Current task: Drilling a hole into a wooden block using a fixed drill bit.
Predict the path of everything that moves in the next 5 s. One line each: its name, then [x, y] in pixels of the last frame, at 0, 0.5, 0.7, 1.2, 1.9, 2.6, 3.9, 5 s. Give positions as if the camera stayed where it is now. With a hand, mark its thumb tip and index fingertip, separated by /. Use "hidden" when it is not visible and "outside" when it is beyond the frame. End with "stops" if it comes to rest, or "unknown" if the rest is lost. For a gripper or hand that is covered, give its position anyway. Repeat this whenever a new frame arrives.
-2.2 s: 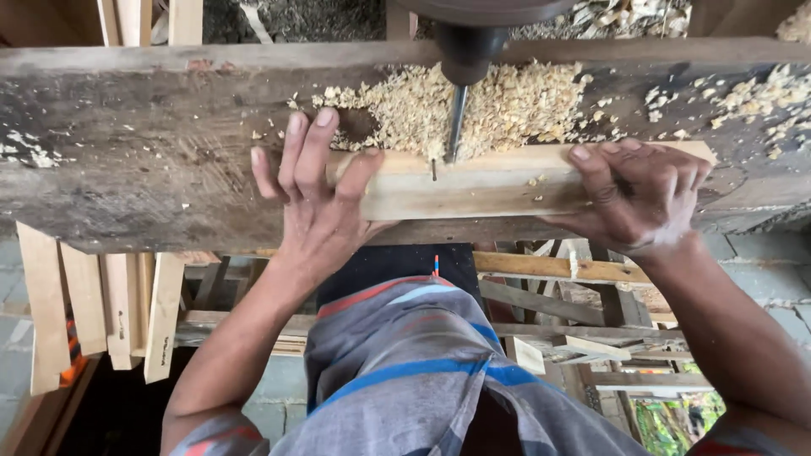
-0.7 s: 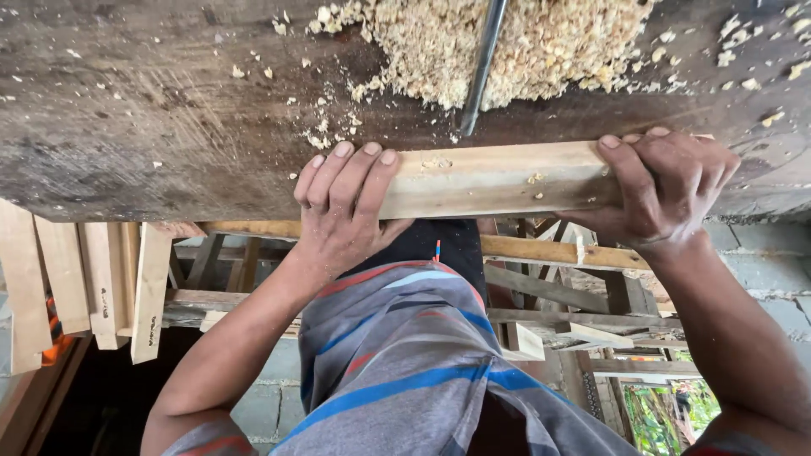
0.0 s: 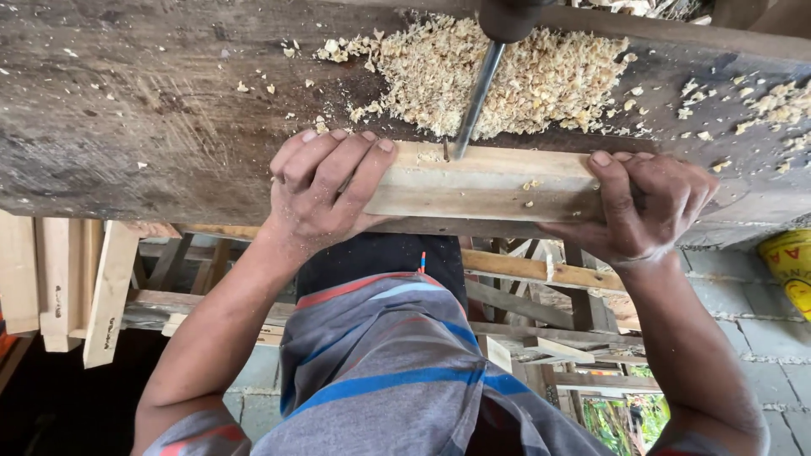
pale wooden block: [509, 186] [505, 180] [504, 179] [505, 176] [529, 177] [528, 175] [511, 182] [506, 181]
left hand: [405, 209]/[390, 145] [380, 169]/[386, 139] [372, 156]/[387, 135] [387, 148]/[386, 126] [434, 208]/[395, 142] [433, 207]/[389, 140] [420, 208]/[387, 141] [415, 211]/[376, 147]
right hand: [535, 222]/[599, 156] [536, 220]/[600, 153] [536, 224]/[601, 153] [542, 214]/[606, 146] [549, 228]/[615, 145] [550, 216]/[617, 140] [541, 229]/[600, 158] [541, 222]/[590, 153]

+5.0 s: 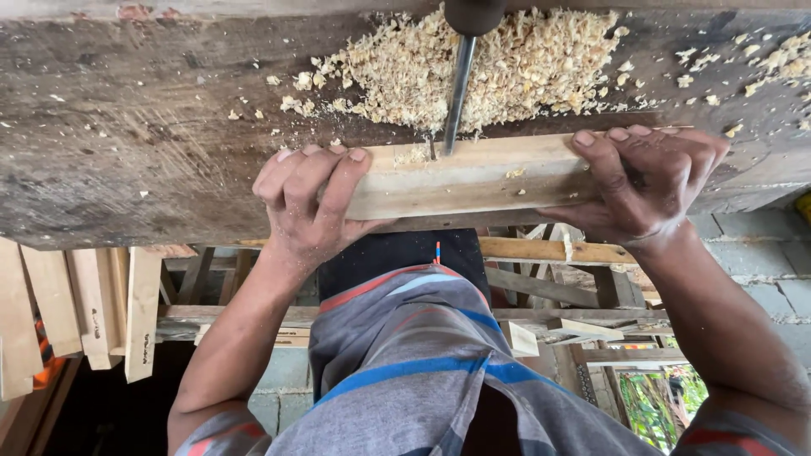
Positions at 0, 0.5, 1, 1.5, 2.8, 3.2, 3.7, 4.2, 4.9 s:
left hand: [405, 216]/[357, 157] [398, 217]/[360, 150] [401, 205]/[352, 135] [394, 213]/[351, 150] [402, 216]/[360, 159] [405, 211]/[365, 152] [403, 208]/[372, 145] [407, 197]/[374, 132] [412, 208]/[370, 145]

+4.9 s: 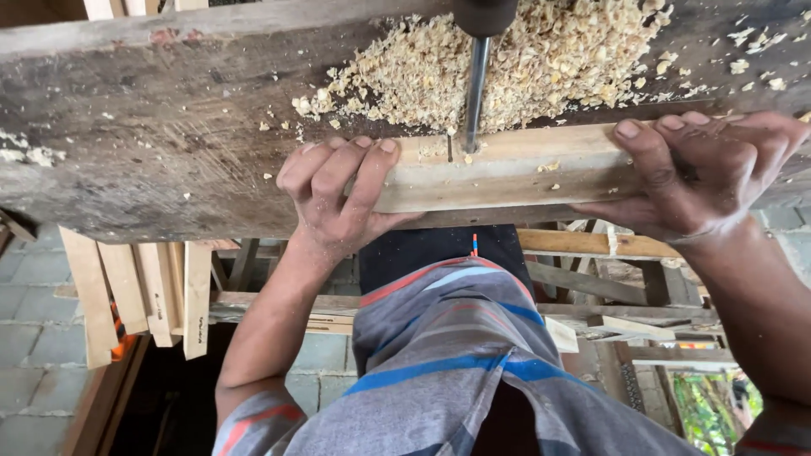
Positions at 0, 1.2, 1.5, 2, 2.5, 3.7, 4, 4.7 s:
pale wooden block: [535, 167] [553, 161] [544, 170] [534, 182] [531, 177] [552, 174] [554, 174] [513, 212]
left hand: [432, 210]/[388, 147] [443, 208]/[387, 142] [438, 220]/[384, 164] [435, 242]/[384, 177] [438, 221]/[395, 152] [458, 226]/[400, 151] [442, 236]/[399, 164] [466, 217]/[511, 210]
right hand: [571, 211]/[623, 127] [597, 203]/[667, 99] [596, 206]/[668, 106] [587, 221]/[660, 118] [589, 211]/[656, 129] [594, 210]/[675, 120] [595, 217]/[666, 115] [542, 243]/[587, 180]

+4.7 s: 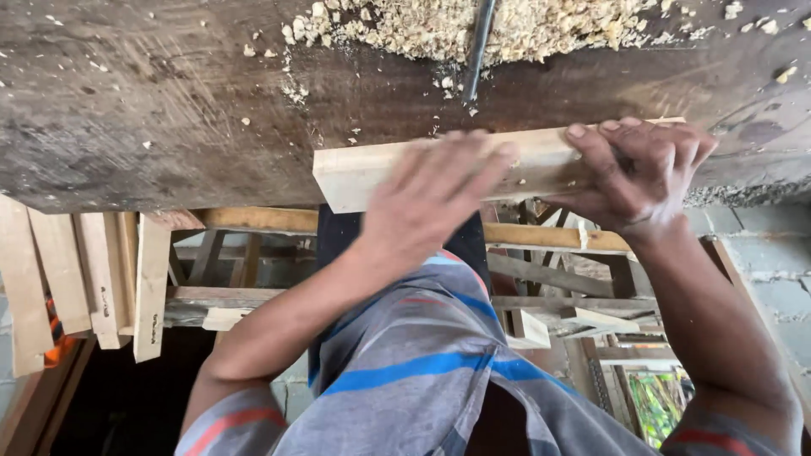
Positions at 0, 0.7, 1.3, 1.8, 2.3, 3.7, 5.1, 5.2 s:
pale wooden block: [504, 167] [514, 118] [518, 106] [530, 105] [548, 108] [487, 162] [509, 127] [512, 123]
left hand: [457, 172]/[507, 154] [411, 162]/[377, 83] [412, 143]/[379, 57] [427, 152]/[379, 82] [445, 159]/[386, 76] [438, 213]/[392, 180] [388, 144]/[346, 111] [398, 137]/[349, 104]
right hand: [534, 196]/[580, 126] [549, 165]/[614, 76] [556, 156]/[630, 58] [572, 155]/[634, 51] [595, 155]/[655, 56] [664, 354]/[660, 340] [549, 168]/[641, 95] [554, 164]/[648, 92]

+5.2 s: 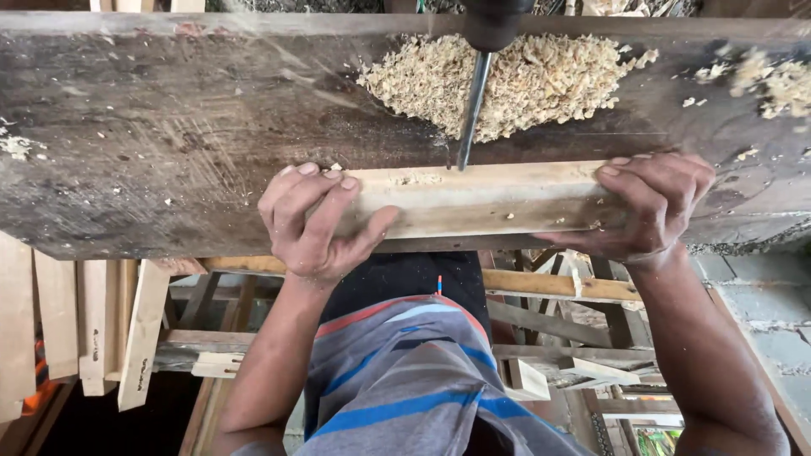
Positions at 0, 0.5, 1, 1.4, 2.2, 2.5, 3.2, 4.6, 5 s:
pale wooden block: [494, 200] [497, 187] [490, 184] [491, 179] [504, 186] [508, 185] [512, 181] [537, 160] [543, 178]
left hand: [395, 212]/[355, 186] [405, 197]/[364, 171] [399, 191]/[358, 164] [399, 184]/[357, 157] [403, 203]/[360, 182] [411, 197]/[368, 174] [413, 197]/[369, 172] [441, 170]/[400, 133] [460, 226]/[417, 138]
right hand: [534, 233]/[609, 178] [536, 228]/[619, 169] [542, 225]/[616, 165] [543, 220]/[623, 158] [547, 222]/[626, 161] [549, 225]/[627, 163] [556, 227]/[632, 159] [578, 211]/[665, 151] [586, 217]/[662, 152]

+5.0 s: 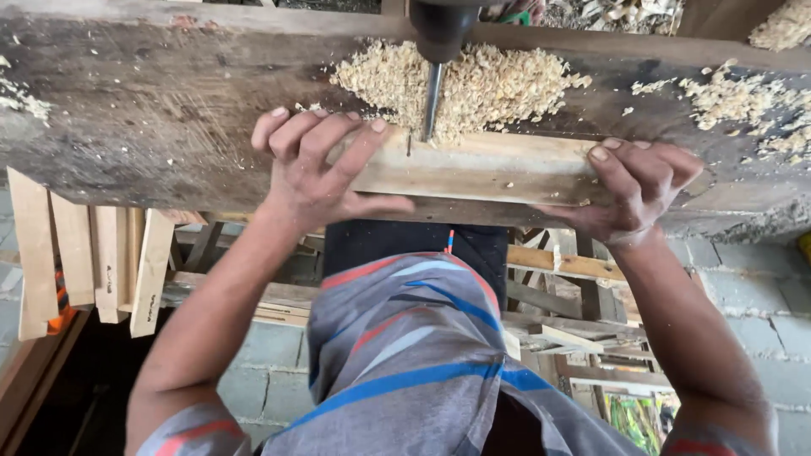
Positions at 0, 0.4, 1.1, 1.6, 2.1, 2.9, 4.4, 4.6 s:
pale wooden block: [492, 167] [489, 172] [475, 165] [489, 164] [514, 169] [477, 175] [360, 183] [367, 176]
left hand: [416, 203]/[381, 124] [404, 197]/[375, 130] [381, 191]/[353, 126] [405, 182]/[336, 123] [426, 190]/[375, 144] [389, 196]/[346, 142] [362, 211]/[334, 153] [370, 204]/[336, 146]
right hand: [531, 202]/[597, 153] [525, 204]/[592, 156] [512, 198]/[574, 150] [525, 196]/[596, 152] [550, 209]/[625, 155] [517, 207]/[578, 161] [444, 225]/[488, 172] [447, 218]/[496, 162]

